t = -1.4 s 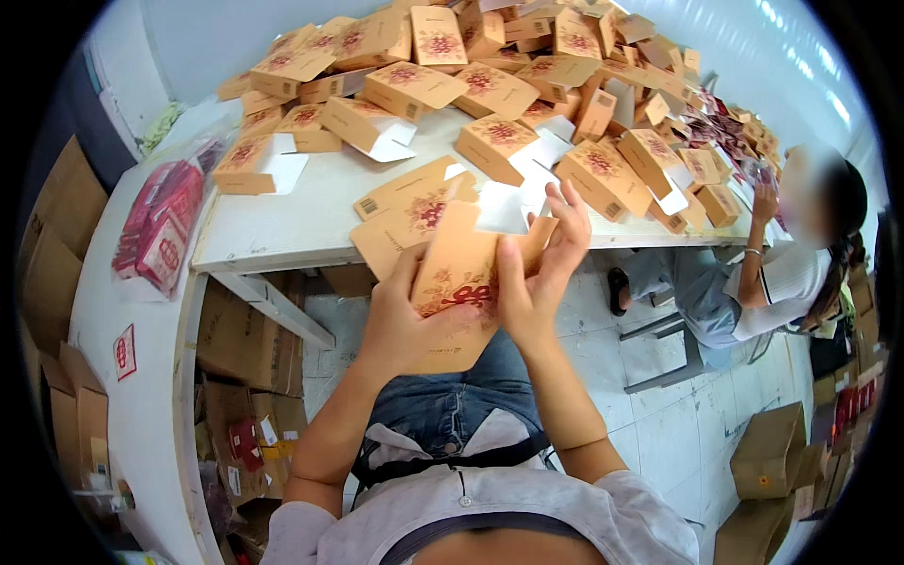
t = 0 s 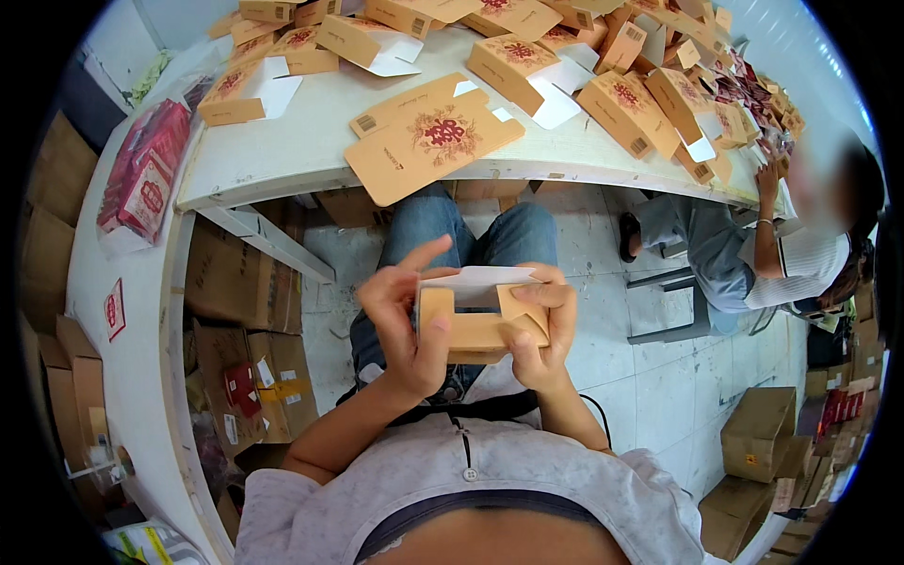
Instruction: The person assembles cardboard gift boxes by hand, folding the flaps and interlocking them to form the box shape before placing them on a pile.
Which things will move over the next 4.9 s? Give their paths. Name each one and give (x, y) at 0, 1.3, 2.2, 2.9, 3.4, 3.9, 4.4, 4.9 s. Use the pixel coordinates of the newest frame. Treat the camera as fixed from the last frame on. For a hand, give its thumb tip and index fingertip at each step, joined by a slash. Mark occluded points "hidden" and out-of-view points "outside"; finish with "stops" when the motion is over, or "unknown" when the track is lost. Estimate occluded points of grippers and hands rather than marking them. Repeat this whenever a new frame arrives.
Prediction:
tan gift box with red floral print: (480, 319) (485, 336) (501, 316) (756, 89) hidden hidden hidden hidden
tan gift box with red floral print: (432, 137) (432, 137) (432, 137) (432, 137) (432, 137) (427, 123) (440, 163) (502, 283)
left hand: (452, 321)/(418, 262) (482, 401)/(462, 310) (494, 379)/(464, 280) (404, 538)/(433, 510) (391, 234)/(357, 167) (413, 199)/(370, 125) (407, 218)/(294, 85) (501, 261)/(430, 159)
right hand: (504, 329)/(521, 293) (490, 360)/(488, 295) (531, 367)/(537, 257) (772, 116)/(760, 130) (488, 100)/(492, 98) (456, 91)/(473, 84) (486, 70)/(508, 56) (482, 221)/(493, 202)

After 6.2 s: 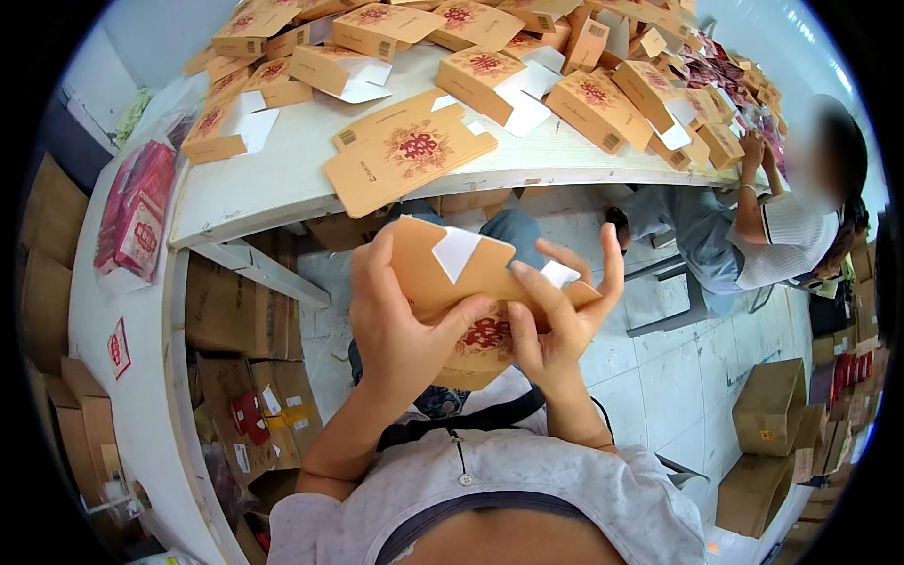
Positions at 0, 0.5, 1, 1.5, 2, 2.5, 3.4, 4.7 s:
tan gift box with red floral print: (477, 299) (472, 298) (469, 286) (479, 297) (460, 310) (448, 328) (445, 337) (633, 241)
left hand: (471, 299)/(396, 225) (484, 313)/(406, 227) (485, 332)/(421, 251) (469, 345)/(436, 254) (421, 298)/(430, 288) (421, 320)/(400, 272) (477, 388)/(439, 317) (411, 258)/(364, 193)
right hand: (508, 293)/(521, 265) (511, 299)/(519, 291) (509, 294)/(511, 290) (527, 298)/(547, 237) (514, 279)/(506, 252) (509, 321)/(524, 282) (472, 345)/(460, 304) (675, 211)/(663, 198)

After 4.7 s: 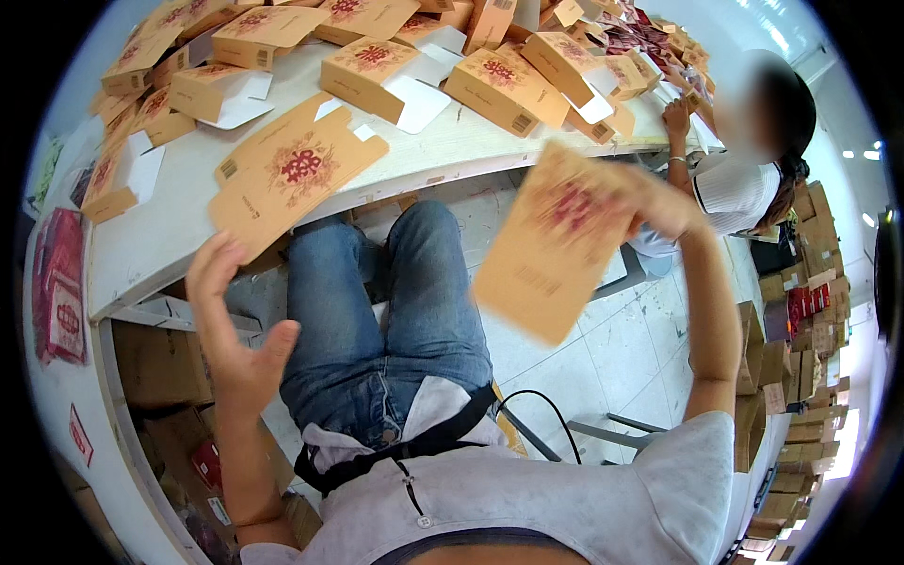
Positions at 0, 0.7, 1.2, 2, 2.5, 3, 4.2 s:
tan gift box with red floral print: (554, 243) (618, 67) (557, 9) hidden hidden hidden hidden
tan gift box with red floral print: (294, 172) (294, 172) (294, 172) (294, 160) (278, 183) (278, 189) (318, 144)
left hand: (298, 315)/(237, 247) (267, 234)/(225, 178) (290, 250)/(239, 173) (299, 255)/(245, 173) (245, 236)/(217, 193) (233, 237)/(215, 205) (209, 199)/(185, 159)
right hand: (601, 197)/(585, 180) (637, 52)/(633, 52) (417, 163)/(407, 139) (353, 139)/(361, 123) (335, 150)/(338, 135) (336, 157)/(337, 135) (395, 101)/(402, 86)

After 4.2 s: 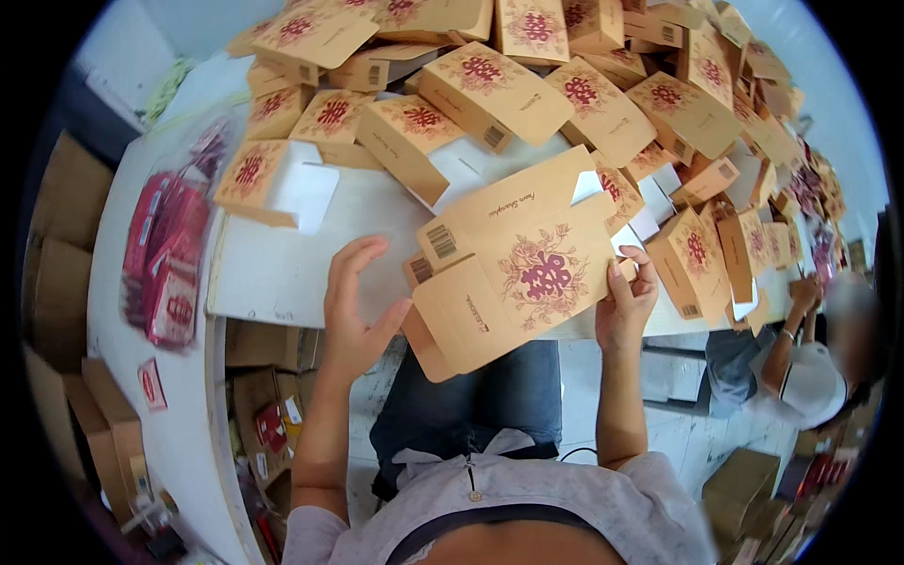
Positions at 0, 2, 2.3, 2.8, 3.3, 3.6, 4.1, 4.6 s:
tan gift box with red floral print: (523, 266) (541, 403) (548, 385) (539, 377) (525, 407) (537, 414) (667, 405) (788, 253)
left hand: (406, 301)/(383, 244) (523, 418)/(507, 369) (549, 435)/(524, 375) (531, 423)/(498, 363) (514, 451)/(514, 393) (526, 457)/(524, 396) (515, 423)/(493, 327) (435, 323)/(411, 240)
right hand: (611, 265)/(621, 249) (571, 408)/(584, 381) (607, 378)/(584, 359) (589, 416)/(597, 380) (530, 416)/(531, 378) (554, 423)/(550, 377) (710, 395)/(707, 340) (785, 249)/(783, 242)

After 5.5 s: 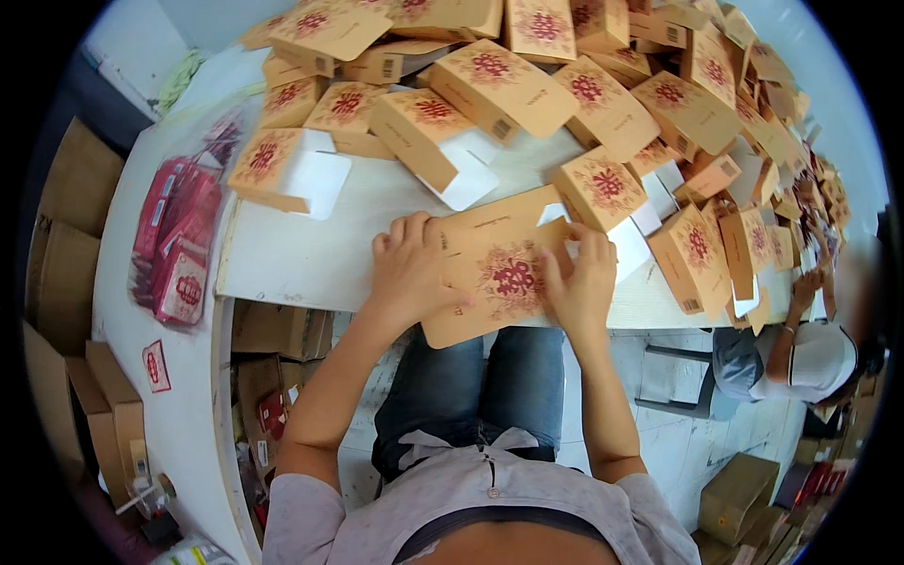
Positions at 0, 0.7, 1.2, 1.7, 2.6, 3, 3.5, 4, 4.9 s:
tan gift box with red floral print: (494, 268) (514, 362) (547, 363) (543, 407) (554, 392) (550, 409) (545, 419) (793, 270) hidden
left hand: (462, 301)/(437, 223) (535, 380)/(512, 285) (544, 414)/(495, 324) (506, 410)/(493, 373) (549, 440)/(531, 387) (540, 453)/(526, 395) (532, 459)/(523, 401) (506, 355)/(481, 270) (465, 289)/(448, 216)
right hand: (548, 252)/(572, 231) (544, 304)/(573, 241) (608, 387)/(588, 311) (572, 411)/(589, 376) (588, 411)/(585, 385) (562, 420)/(574, 362) (556, 433)/(546, 375) (828, 297)/(815, 280) (584, 296)/(601, 269)

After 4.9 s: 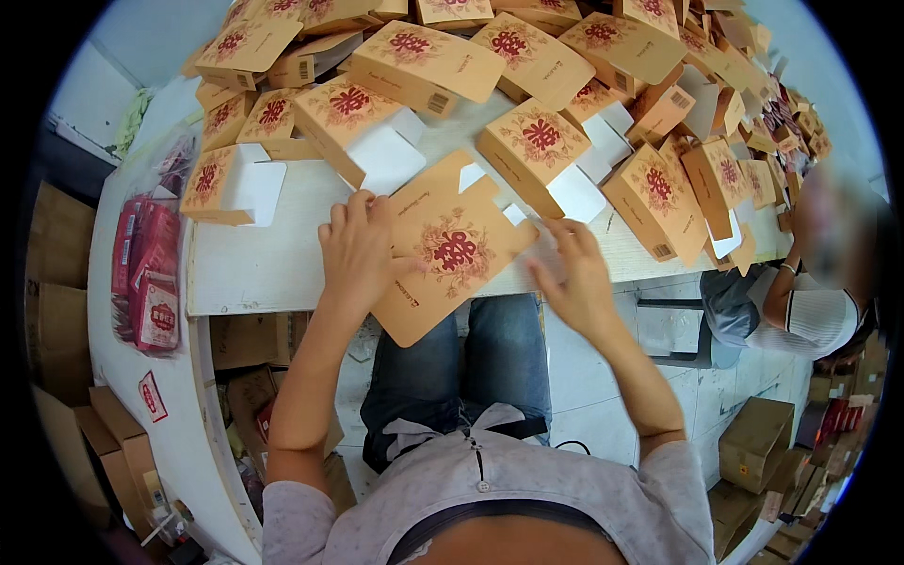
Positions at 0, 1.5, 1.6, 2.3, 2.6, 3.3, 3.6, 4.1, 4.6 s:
tan gift box with red floral print: (445, 246) (506, 298) (497, 311) (474, 341) (470, 338) (475, 343) (470, 367) (468, 367) (739, 257)
left hand: (412, 270)/(383, 200) (473, 355)/(457, 290) (466, 355)/(449, 289) (423, 338)/(392, 291) (441, 345)/(419, 305) (474, 377)/(432, 320) (470, 410)/(455, 355) (462, 416)/(443, 344) (421, 351)/(388, 279)
right hand: (537, 258)/(551, 227) (583, 296)/(619, 232) (573, 292)/(624, 231) (517, 336)/(535, 297) (489, 328)/(505, 318) (492, 360)/(502, 321) (479, 386)/(467, 329) (502, 408)/(483, 322) (798, 255)/(776, 257)

